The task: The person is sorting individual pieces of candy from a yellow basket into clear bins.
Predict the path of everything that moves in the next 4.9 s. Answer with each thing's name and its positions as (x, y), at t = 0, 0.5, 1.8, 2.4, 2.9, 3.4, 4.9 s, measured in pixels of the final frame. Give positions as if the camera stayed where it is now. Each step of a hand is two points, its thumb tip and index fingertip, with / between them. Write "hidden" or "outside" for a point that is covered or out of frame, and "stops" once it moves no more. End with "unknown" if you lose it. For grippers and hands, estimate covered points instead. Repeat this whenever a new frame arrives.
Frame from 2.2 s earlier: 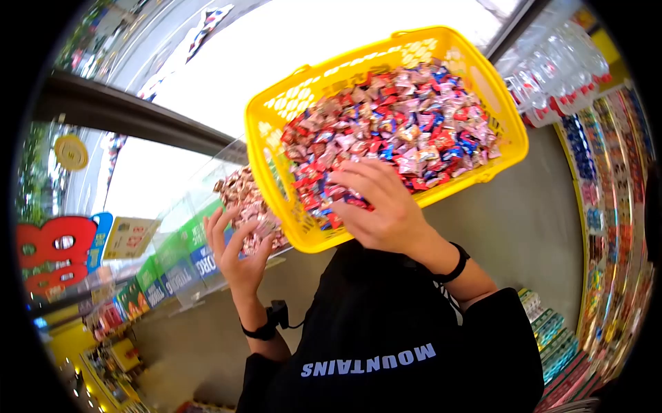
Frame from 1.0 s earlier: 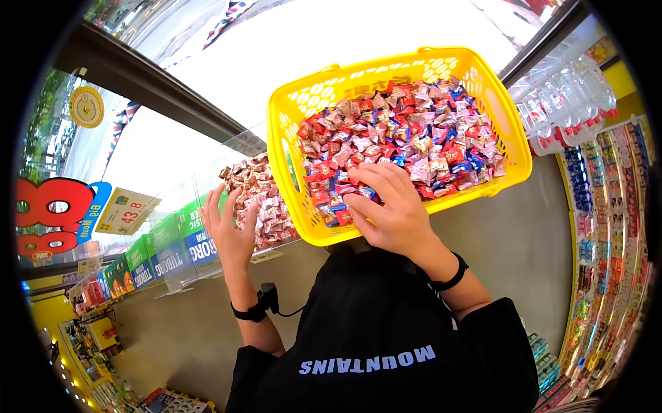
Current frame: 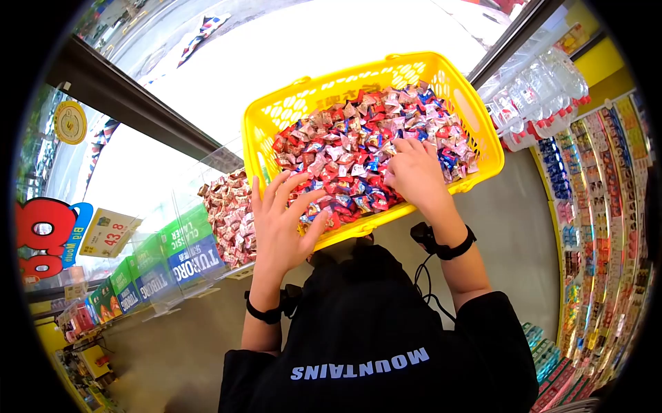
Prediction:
pink wrapped candy: (391, 165) (312, 247) (300, 251) (301, 248) (289, 250) (216, 241) hidden
left hand: (320, 213)/(319, 196) (329, 238)/(327, 214) (303, 256)/(296, 239) (301, 258)/(294, 239) (290, 250)/(283, 243) (217, 233)/(210, 217) (327, 229)/(319, 203)
right hand: (390, 181)/(395, 169) (317, 250)/(324, 236) (314, 254)/(306, 249) (315, 247)/(315, 240) (307, 251)/(306, 238) (319, 238)/(316, 224) (336, 221)/(337, 211)

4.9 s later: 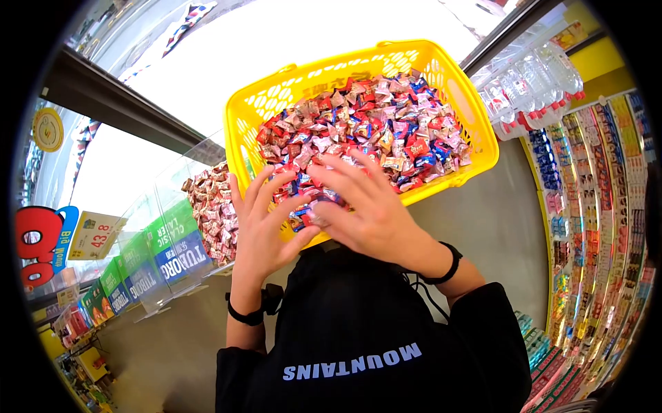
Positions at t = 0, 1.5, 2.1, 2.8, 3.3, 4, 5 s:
pink wrapped candy: (318, 219) (235, 218) (214, 214) hidden hidden hidden hidden
pink wrapped candy: hidden hidden (408, 165) (359, 191) (290, 245) (271, 252) hidden
left hand: (315, 226)/(306, 199) (231, 220)/(228, 215) (215, 216)/(212, 207) (232, 208)/(230, 201) (290, 252)/(283, 230) (277, 253)/(267, 244) (197, 248)/(189, 235)
right hand: (324, 219)/(325, 208) (369, 173)/(370, 165) (407, 179)/(410, 159) (359, 193)/(367, 185) (297, 248)/(295, 234) (280, 254)/(274, 245) (297, 212)/(290, 204)

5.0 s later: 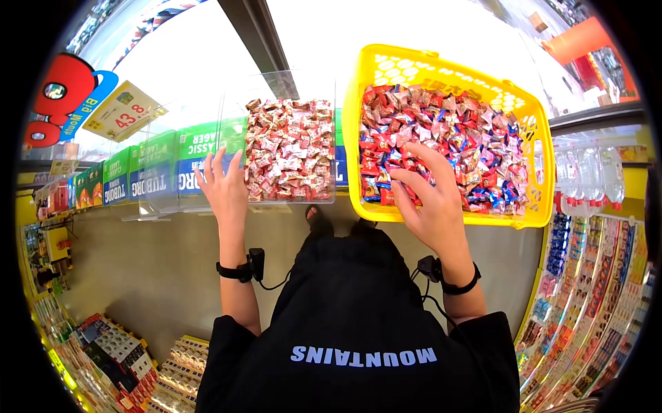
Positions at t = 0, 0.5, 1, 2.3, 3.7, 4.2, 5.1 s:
pink wrapped candy: hidden hidden (474, 184) (396, 190) (305, 144) hidden hidden
left hand: (240, 171)/(239, 154) (324, 163)/(328, 136) (397, 197)/(408, 175) (382, 197)/(386, 185) (312, 150)/(298, 143) (315, 152)/(313, 134) (361, 155)/(367, 138)
right hand: (397, 184)/(398, 174) (472, 186)/(480, 171) (478, 195)/(473, 184) (406, 197)/(414, 188) (367, 190)/(365, 177) (398, 205)/(398, 193) (515, 203)/(521, 195)

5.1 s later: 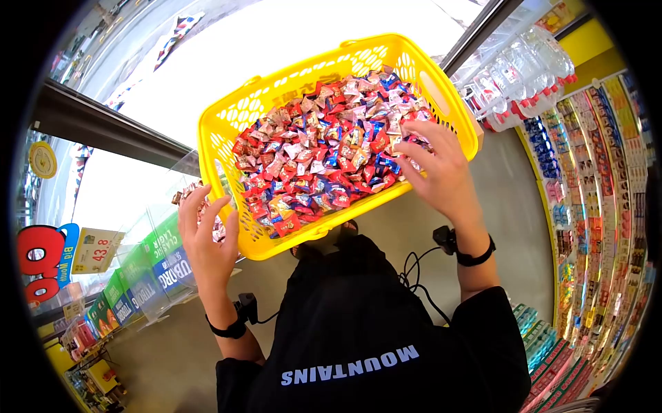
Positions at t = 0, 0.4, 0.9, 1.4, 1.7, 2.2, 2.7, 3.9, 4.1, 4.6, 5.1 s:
pink and gold wrapped candy: hidden hidden (350, 142) (361, 153) (342, 150) (261, 244) (194, 229) hidden hidden hidden hidden
pink wrapped candy: hidden hidden hidden hidden hidden hidden hidden (317, 110) (307, 111) (226, 185) hidden
left hand: (227, 214)/(222, 200) (284, 221)/(281, 204) (283, 225)/(280, 212) (284, 228)/(280, 217) (284, 229)/(278, 212) (267, 251)/(257, 237) (203, 234)/(195, 231) (181, 243)/(164, 230) (186, 250)/(172, 238) (184, 265)/(174, 257) (212, 260)/(204, 257)
right hand: (403, 161)/(402, 149) (385, 149)/(373, 140) (370, 153)/(357, 152) (375, 157)/(369, 152) (353, 150)/(349, 149) (274, 246)/(260, 235) (273, 225)/(264, 213) (320, 125)/(325, 108) (311, 125)/(324, 114) (228, 184)/(225, 176) (227, 256)/(215, 248)

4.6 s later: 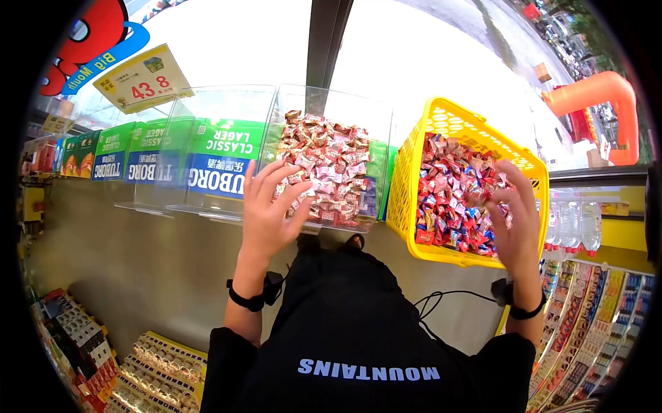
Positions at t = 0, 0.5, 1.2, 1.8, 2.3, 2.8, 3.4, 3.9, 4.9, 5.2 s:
pink and gold wrapped candy: hidden hidden hidden hidden hidden hidden hidden (504, 192) (476, 222) (449, 235)
left hand: (305, 199)/(309, 185) (351, 220)/(348, 212) (284, 159)/(278, 148) (288, 159)/(284, 158) (409, 211)/(421, 207) (451, 230)/(460, 214) (455, 226)/(464, 216) (455, 229)/(471, 209) (457, 225)/(469, 205) (435, 236)/(447, 226)
right hand: (484, 200)/(494, 197) (396, 235)/(404, 224) (416, 222)/(423, 216) (414, 224)/(423, 219) (442, 246)/(453, 240) (509, 264)/(517, 257) (516, 218)/(519, 195) (502, 206)/(505, 180) (485, 256)/(487, 228) (465, 269)/(463, 248)

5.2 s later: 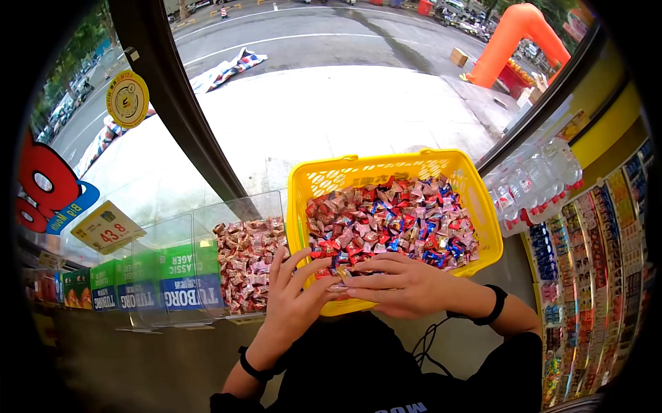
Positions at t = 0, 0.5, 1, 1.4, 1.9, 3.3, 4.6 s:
pink and gold wrapped candy: (338, 286) (214, 254) hidden hidden hidden hidden hidden
pink wrapped candy: hidden hidden hidden hidden hidden (331, 292) (257, 222)
left hand: (331, 291)/(332, 279) (217, 256)/(213, 254) (218, 257)/(214, 245) (264, 255)/(265, 234) (371, 218)/(379, 202) (313, 296)/(319, 289) (268, 238)/(260, 223)
right hand: (379, 308)/(349, 294) (366, 292)/(359, 280) (369, 287)/(362, 278) (366, 287)/(363, 276) (406, 281)/(413, 261) (341, 292)/(334, 280) (334, 292)/(328, 281)

